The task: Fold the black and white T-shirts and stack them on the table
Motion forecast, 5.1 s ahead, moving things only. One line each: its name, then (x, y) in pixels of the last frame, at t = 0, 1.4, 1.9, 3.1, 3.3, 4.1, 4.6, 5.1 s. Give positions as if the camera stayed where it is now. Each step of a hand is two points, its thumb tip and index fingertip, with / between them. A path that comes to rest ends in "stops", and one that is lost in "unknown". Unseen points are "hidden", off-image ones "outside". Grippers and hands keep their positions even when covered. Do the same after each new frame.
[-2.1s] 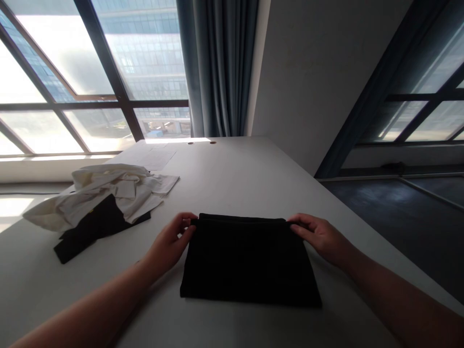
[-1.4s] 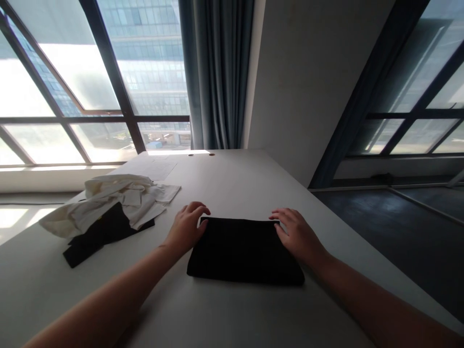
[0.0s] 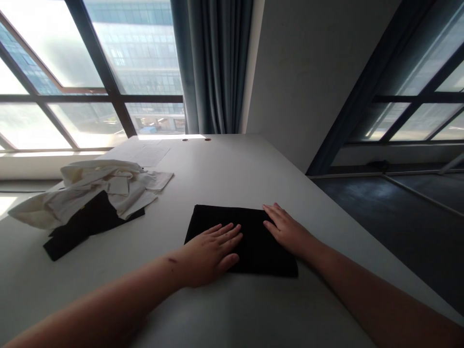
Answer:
plain black T-shirt: (245, 239) (239, 241) (236, 243) (278, 163) (278, 165) (275, 162) (277, 159) (280, 160)
left hand: (238, 257)/(245, 236) (202, 210)/(203, 212) (200, 207)/(199, 215) (196, 202)/(194, 207) (196, 203)/(194, 207) (196, 205)/(193, 208) (197, 207)/(194, 208) (195, 209)/(194, 208)
right hand: (264, 222)/(260, 207) (267, 211)/(268, 211) (281, 228)/(267, 219) (295, 170)/(294, 169) (293, 174)/(292, 173) (277, 182)/(277, 182) (277, 174)/(275, 170) (270, 179)/(269, 173)

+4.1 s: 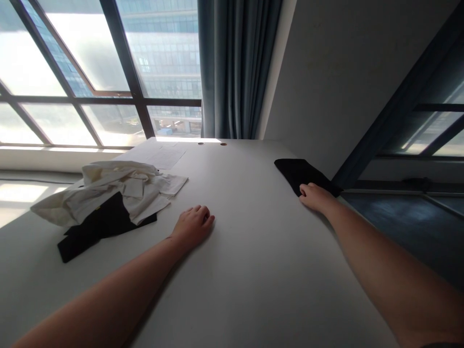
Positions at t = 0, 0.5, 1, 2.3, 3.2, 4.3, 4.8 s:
white T-shirt: (115, 188) (115, 188) (115, 188) (111, 193) hidden (240, 247) (240, 242)
left hand: (212, 217)/(208, 219) (212, 219)/(209, 220) (210, 222)/(209, 221) (122, 190)/(116, 175) unknown
right hand: (303, 198)/(303, 198) (303, 188)/(300, 183) (293, 193)/(292, 186) (277, 233)/(273, 218) (273, 239)/(266, 222) (267, 258)/(252, 236) (259, 259)/(270, 264)

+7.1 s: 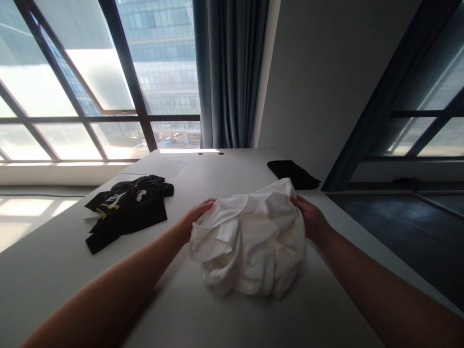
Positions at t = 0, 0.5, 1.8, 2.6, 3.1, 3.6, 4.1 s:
white T-shirt: (248, 240) (246, 236) (238, 239) (256, 218) (252, 226) (255, 236) (240, 239)
right hand: (289, 199)/(283, 196) (262, 231)/(255, 224) (264, 230)/(257, 217) (264, 250)/(259, 241) (293, 223)/(283, 225) (321, 201)/(319, 212) (277, 257)/(264, 253)

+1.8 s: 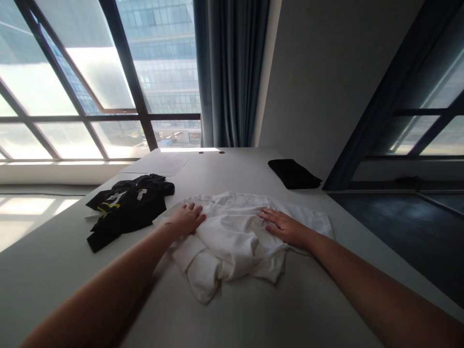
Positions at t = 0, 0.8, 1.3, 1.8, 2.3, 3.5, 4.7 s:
white T-shirt: (238, 238) (256, 217) (252, 225) (255, 235) (241, 238) (240, 277) (241, 272)
left hand: (207, 220)/(205, 215) (226, 231)/(228, 230) (197, 201)/(197, 208) (181, 197)/(181, 197) (208, 240)/(221, 236) (202, 226)/(204, 221) (202, 234)/(194, 229)
right hand: (264, 229)/(258, 216) (264, 249)/(259, 240) (293, 222)/(283, 225) (321, 201)/(319, 211) (277, 256)/(264, 252) outside (274, 219)/(271, 207)

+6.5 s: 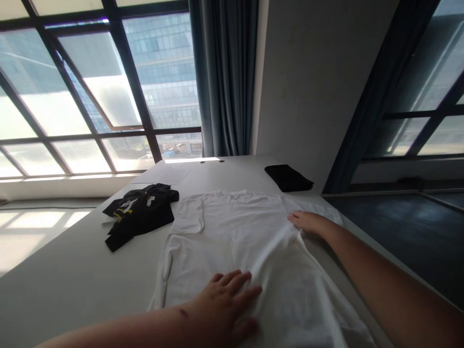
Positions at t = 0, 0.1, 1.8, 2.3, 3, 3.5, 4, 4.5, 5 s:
white T-shirt: (246, 256) (248, 254) (250, 256) (251, 255) (249, 254) (244, 254) (244, 252) (241, 247) (237, 242)
left hand: (258, 329)/(262, 290) (256, 282)/(257, 262) (216, 214)/(216, 204) (215, 214)/(214, 206) (216, 213)/(216, 206) (216, 214)/(216, 206) (218, 215)/(215, 207) (218, 208)/(215, 201) unknown
right hand: (287, 217)/(288, 217) (285, 217)/(287, 210) (315, 212)/(321, 210) (324, 205)/(327, 196) (313, 204)/(305, 197) (260, 230)/(254, 219) (270, 210)/(276, 202) (256, 195)/(265, 189) (252, 185)/(258, 181)

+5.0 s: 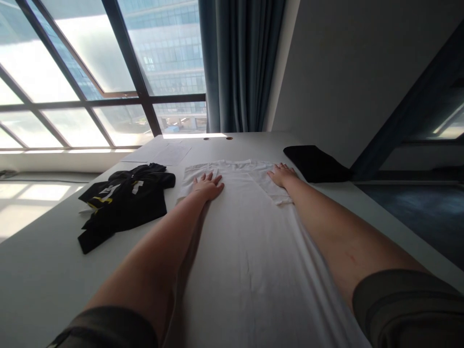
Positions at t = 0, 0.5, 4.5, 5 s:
white T-shirt: (243, 237) (248, 240) (245, 228) (273, 258)
right hand: (267, 171)/(275, 165) (271, 186)/(266, 175) (213, 170)/(215, 164) (316, 179)/(297, 184)

